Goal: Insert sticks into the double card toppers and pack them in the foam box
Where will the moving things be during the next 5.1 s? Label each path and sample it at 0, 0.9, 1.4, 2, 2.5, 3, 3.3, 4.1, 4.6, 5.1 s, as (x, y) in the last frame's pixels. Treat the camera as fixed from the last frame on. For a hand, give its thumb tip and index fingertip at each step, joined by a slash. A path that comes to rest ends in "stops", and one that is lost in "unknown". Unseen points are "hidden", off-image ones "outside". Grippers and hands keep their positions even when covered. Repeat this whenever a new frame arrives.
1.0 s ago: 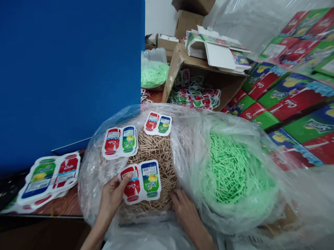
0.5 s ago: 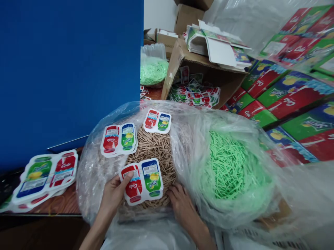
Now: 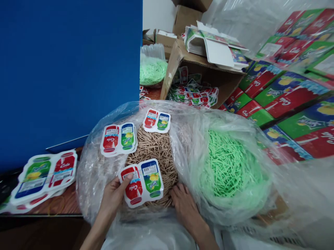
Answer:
Cola and Sprite double card topper: (141, 183) (151, 218) (165, 214) (169, 218) (164, 211) (166, 213) (161, 209) (152, 172) (152, 173) (160, 187)
bunch of brown sticks: hidden (169, 176) (162, 176) (162, 174) (163, 175) (163, 176) (167, 173) (176, 171) (175, 169) (190, 161)
left hand: (137, 176)/(133, 175) (147, 203)/(146, 209) (162, 207)/(164, 216) (166, 215)/(168, 219) (165, 198)/(169, 201) (163, 206)/(161, 212) (157, 198)/(152, 208) (147, 164)/(145, 165) (149, 163)/(148, 167) (159, 175)/(154, 180)
right hand: (176, 197)/(169, 191) (169, 170)/(166, 176) (162, 173)/(160, 171) (159, 176)/(154, 178) (157, 199)/(157, 194) (163, 172)/(158, 169) (165, 174)/(159, 173) (175, 172)/(167, 168) (174, 171)/(166, 169) (184, 158)/(179, 160)

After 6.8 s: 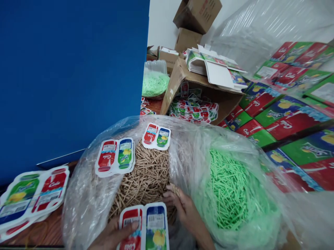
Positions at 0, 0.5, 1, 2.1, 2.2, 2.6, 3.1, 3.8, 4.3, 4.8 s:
Cola and Sprite double card topper: (144, 228) (144, 223) (148, 227) (154, 212) (151, 208) (158, 214) (173, 197) (183, 202) (181, 205) (181, 199)
bunch of brown sticks: (174, 191) (180, 197) (161, 191) (168, 200) hidden hidden hidden hidden hidden hidden
left hand: (141, 222)/(145, 223) (140, 209)/(134, 220) (146, 210)/(146, 219) (151, 205)/(159, 210) (151, 203)/(158, 210) (156, 203)/(157, 214) (179, 192)/(170, 190) (193, 202)/(184, 197) (192, 206)/(182, 200) (191, 199)/(181, 192)
right hand: (172, 194)/(165, 188) (177, 195)/(168, 195) (155, 191)/(146, 195) (169, 202)/(173, 179) (162, 211)/(160, 187) (164, 208)/(157, 204) (193, 201)/(184, 200) (226, 212)/(223, 195) (221, 211)/(212, 201) (228, 199)/(223, 197)

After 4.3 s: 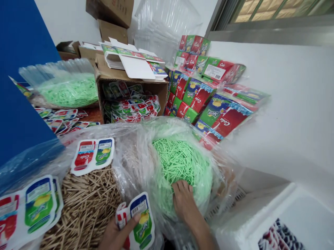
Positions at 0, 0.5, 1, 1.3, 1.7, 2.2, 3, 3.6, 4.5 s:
Cola and Sprite double card topper: (134, 222) (129, 218) (162, 235) (177, 227) (178, 226) (159, 210) (104, 232) (117, 232) (114, 238)
bunch of green sticks: hidden (179, 178) (183, 183) (176, 190) (178, 195) (178, 194) (150, 214) (133, 211) hidden
left hand: (144, 215)/(137, 213) (138, 211)/(132, 207) (165, 240)/(165, 237) (175, 226)/(176, 236) (163, 225)/(179, 226) (158, 209)/(163, 211) (111, 222)/(107, 226) (106, 236)/(110, 246) (113, 241)/(114, 238)
right hand: (179, 194)/(172, 189) (180, 181)/(177, 181) (184, 174)/(178, 176) (176, 187)/(171, 186) (170, 213)/(167, 196) (176, 199)/(170, 195) (147, 216)/(138, 217) (129, 208)/(124, 211) (130, 232)/(116, 222)

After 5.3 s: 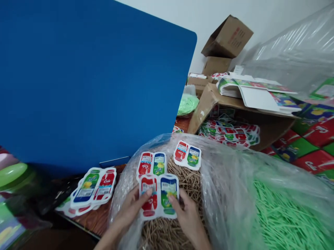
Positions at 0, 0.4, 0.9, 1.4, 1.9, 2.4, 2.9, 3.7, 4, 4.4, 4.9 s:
Cola and Sprite double card topper: (159, 197) (147, 169) (147, 165) (150, 167) (152, 165) stops
Cola and Sprite double card topper: (187, 156) (187, 156) (187, 156) (187, 156) (187, 156) (180, 152) (176, 168) (164, 213) (165, 218) (165, 221) (162, 220)
left hand: (152, 189)/(155, 186) (145, 162)/(143, 161) (145, 162)/(145, 159) (147, 161)/(147, 157) (176, 151)/(175, 145) (180, 141)/(177, 138) unknown
right hand: (168, 196)/(166, 197) (153, 170)/(155, 171) (154, 163)/(154, 166) (160, 167)/(158, 164) (169, 195)/(163, 185) (226, 236)/(217, 224) (222, 232)/(217, 214) outside outside/(199, 245) outside outside

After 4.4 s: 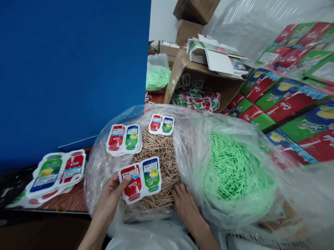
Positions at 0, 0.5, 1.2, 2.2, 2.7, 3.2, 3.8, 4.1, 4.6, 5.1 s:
Cola and Sprite double card topper: (140, 180) (137, 180) (133, 186) (134, 198) (161, 191) (163, 182) (172, 191) (165, 193) (167, 196) (159, 184)
bunch of brown sticks: hidden hidden hidden (170, 184) (170, 175) (173, 170) (178, 166) (180, 163) (181, 164) (183, 170)
left hand: (134, 178)/(130, 170) (130, 175)/(128, 168) (124, 180)/(123, 173) (129, 182)/(127, 177) (159, 180)/(162, 185) (160, 172)/(164, 178) (166, 175)/(174, 177) (163, 179)/(165, 186) (163, 180)/(162, 184) (159, 168)/(157, 174)
right hand: (179, 197)/(172, 192) (179, 198)/(173, 194) (166, 200)/(164, 199) (174, 189)/(169, 193) (172, 178)/(169, 183) (174, 174)/(170, 178) (167, 175)/(164, 173) (180, 157)/(175, 156) (180, 164)/(172, 165) (183, 171)/(176, 167)

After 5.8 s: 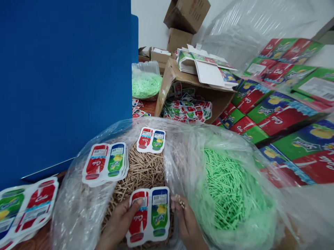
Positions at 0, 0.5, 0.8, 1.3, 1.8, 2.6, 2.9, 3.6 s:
Cola and Sprite double card topper: (148, 215) (155, 222) (159, 227) (157, 229) (153, 231) (159, 228) (157, 230) (153, 210)
bunch of brown sticks: (179, 202) (187, 199) (176, 196) (177, 195) (174, 196) (169, 196) (173, 196) hidden
left hand: (146, 201)/(146, 202) (153, 206)/(146, 215) (158, 214)/(155, 217) (156, 209)/(156, 219) (156, 218)/(152, 227) (156, 222)/(153, 227) (157, 221)/(156, 225) (151, 211)/(158, 211)
right hand: (179, 205)/(170, 199) (185, 199)/(176, 199) (174, 195)/(165, 196) (173, 194)/(166, 196) (173, 198)/(165, 199) (167, 188)/(163, 191) (169, 195)/(159, 193) (162, 204)/(153, 196)

